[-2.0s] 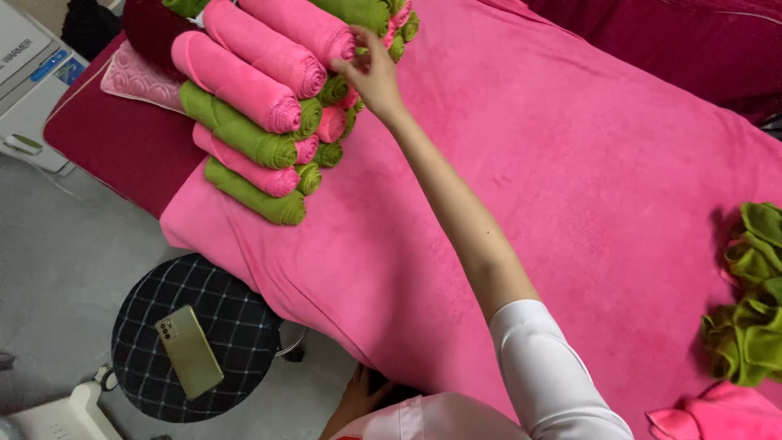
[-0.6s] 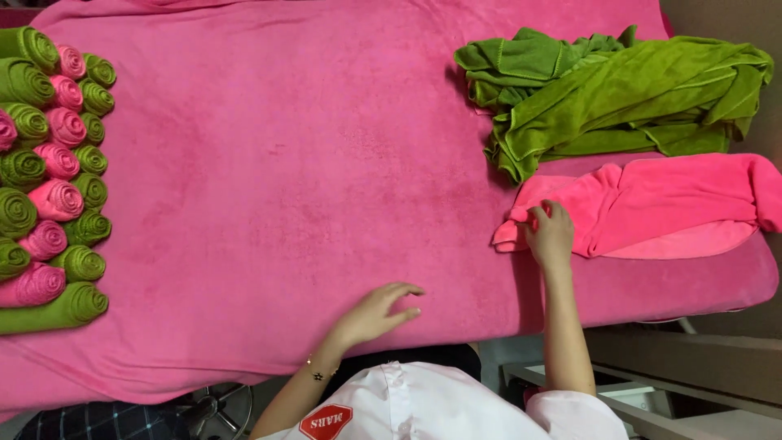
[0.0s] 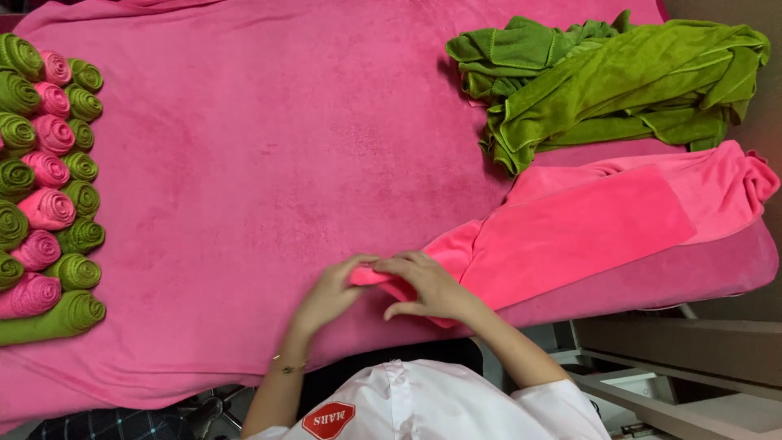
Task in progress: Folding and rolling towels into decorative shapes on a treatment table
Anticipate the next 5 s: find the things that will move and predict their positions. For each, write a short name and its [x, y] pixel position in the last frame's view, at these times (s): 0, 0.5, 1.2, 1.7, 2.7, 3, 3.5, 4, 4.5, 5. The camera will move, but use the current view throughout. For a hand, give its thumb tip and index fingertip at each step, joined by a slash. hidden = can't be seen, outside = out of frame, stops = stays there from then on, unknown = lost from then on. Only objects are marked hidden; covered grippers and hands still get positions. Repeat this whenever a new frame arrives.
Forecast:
bright pink towel: [544, 244] [400, 256] [335, 163] [311, 77] [302, 98] [325, 116] [392, 210] [389, 185] [374, 266] [342, 119]
left hand: [370, 290]/[381, 258] [208, 304]/[198, 296] [217, 285]/[203, 284] [336, 221]/[336, 218] [288, 251]/[291, 246] [284, 254]/[283, 245] [314, 364]/[306, 353] [353, 258]/[352, 249] [193, 346]/[207, 338] [171, 36]/[153, 46]
right hand: [384, 320]/[376, 266] [492, 250]/[500, 208] outside [350, 185]/[325, 172] [356, 127]/[352, 125] [457, 120]/[451, 119] [497, 325]/[487, 330] [439, 227]/[442, 223] [571, 286]/[568, 278] [481, 4]/[465, 4]

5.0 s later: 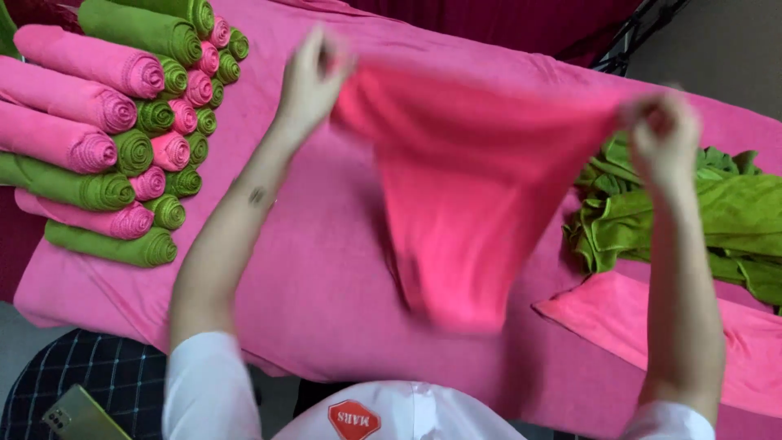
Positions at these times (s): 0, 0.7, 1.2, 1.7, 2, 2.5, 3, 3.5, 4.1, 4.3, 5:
bright pink towel: [470, 177] [452, 140] [442, 173] [439, 190] [437, 204] [439, 195] [439, 195] [439, 195] [439, 195] [438, 199] [438, 168]
left hand: [352, 56]/[336, 61] [349, 232]/[356, 225] [335, 289]/[346, 280] [326, 330]/[337, 322] [325, 351]/[330, 341] [434, 236]/[428, 209] [362, 269]/[335, 240] [433, 276]/[408, 244] [358, 334]/[344, 302] [324, 348]/[328, 333] [329, 342]/[324, 337]
right hand: [640, 117]/[626, 112] [533, 256]/[522, 251] [509, 324]/[500, 318] [509, 365]/[499, 356] [501, 389]/[496, 377] [443, 228]/[451, 207] [478, 282]/[515, 265] [430, 277]/[453, 254] [471, 368]/[488, 329] [502, 387]/[501, 361] [458, 201]/[459, 199]

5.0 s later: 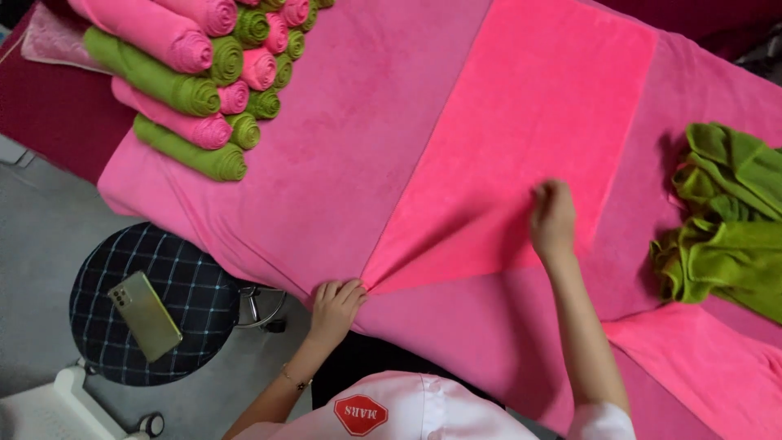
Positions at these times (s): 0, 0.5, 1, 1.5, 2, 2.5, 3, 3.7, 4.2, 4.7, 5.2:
bright pink towel: [525, 147] [527, 133] [518, 131] [518, 146] [518, 146] [518, 146] [518, 146] [510, 151] [507, 153] [486, 175] [461, 189]
left hand: [368, 296]/[364, 290] [362, 278]/[355, 288] [354, 276]/[345, 285] [437, 250]/[413, 207] [440, 225]/[429, 185] [471, 137]/[454, 111] [450, 238]/[437, 202] [354, 286]/[357, 276] [343, 287]/[343, 283] [276, 266]/[282, 262] [243, 246]/[244, 238]
right hand: [540, 187]/[541, 185] [452, 123]/[453, 122] [432, 117]/[437, 119] [439, 243]/[452, 205] [528, 208]/[552, 180] [451, 239]/[467, 208] [505, 257]/[505, 234] [586, 216]/[582, 205] [589, 208]/[586, 203] [562, 251]/[553, 243] [503, 282]/[512, 272]

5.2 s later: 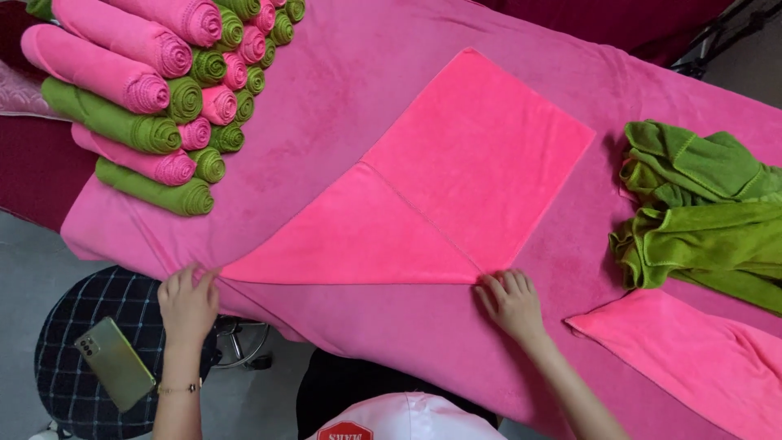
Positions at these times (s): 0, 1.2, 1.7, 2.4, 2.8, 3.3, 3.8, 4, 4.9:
bright pink towel: [428, 202] [432, 194] [432, 194] [418, 187] [410, 184] [402, 183] [397, 184] stops
left hand: [214, 278]/[215, 270] [478, 297]/[479, 257] [477, 290]/[476, 254] [450, 247]/[447, 244] [385, 207]/[381, 211] [352, 188]/[349, 199] [355, 186]/[344, 189] [353, 184]/[344, 189] [346, 184]/[339, 191]
right hand: [477, 288]/[485, 277] [479, 173]/[485, 143] [579, 128]/[589, 114] [585, 98]/[591, 103] [519, 52]/[527, 55] [466, 42]/[473, 45] [400, 116]/[398, 91] [403, 127]/[410, 103] [345, 252]/[353, 221]

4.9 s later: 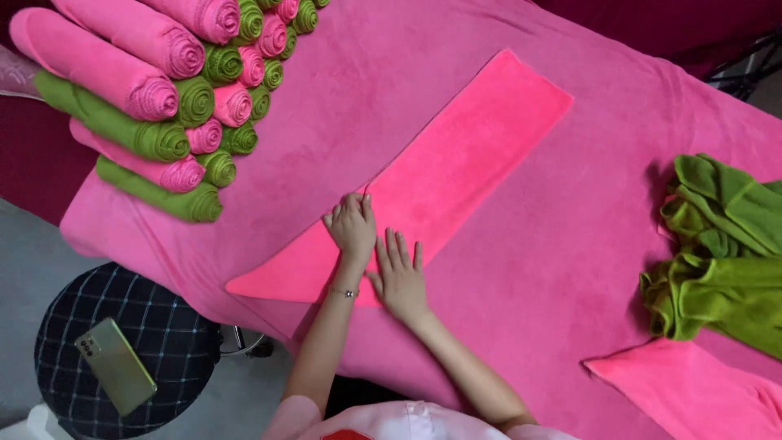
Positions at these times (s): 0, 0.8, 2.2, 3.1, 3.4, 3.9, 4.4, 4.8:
bright pink towel: [422, 196] [422, 196] [422, 196] [422, 196] [422, 196] [420, 202] [412, 199] [423, 224]
left hand: [370, 196]/[361, 201] [413, 230]/[402, 197] [411, 228]/[401, 192] [402, 292]/[413, 265] [401, 313]/[399, 284] [388, 299]/[391, 288] [380, 303]/[381, 295] [360, 324]/[362, 314]
right hand: [364, 271]/[375, 238] [414, 242]/[427, 207] [497, 69]/[510, 53] [395, 336]/[396, 304] [414, 342]/[404, 321] [453, 228]/[437, 210] [545, 127]/[534, 114] [584, 170]/[569, 158]

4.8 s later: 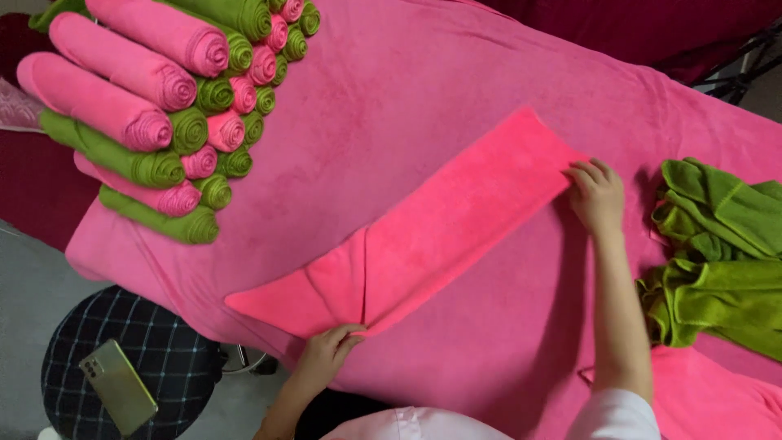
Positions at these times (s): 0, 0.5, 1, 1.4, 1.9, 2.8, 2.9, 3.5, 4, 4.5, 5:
bright pink towel: [422, 238] [467, 299] [448, 261] [441, 254] [433, 257] [436, 258] [436, 258] [436, 258] [436, 258] [436, 258] [418, 267]
left hand: [360, 341]/[362, 330] [311, 296]/[314, 296] [339, 221]/[332, 222] [340, 213]/[330, 207] [268, 307]/[253, 313] [410, 242]/[391, 214] [411, 242]/[392, 215] [415, 245]/[392, 214] [304, 326]/[272, 300] [288, 232]/[268, 214] [568, 202]/[571, 189]
right hand: [579, 180]/[563, 168] [664, 254]/[674, 242] [584, 197]/[597, 197] [579, 190]/[608, 183] [610, 254]/[631, 253] [451, 235]/[470, 201] [495, 228]/[519, 194] [440, 251]/[454, 220] [584, 264]/[612, 244] [616, 276]/[641, 276] [602, 287]/[613, 299]

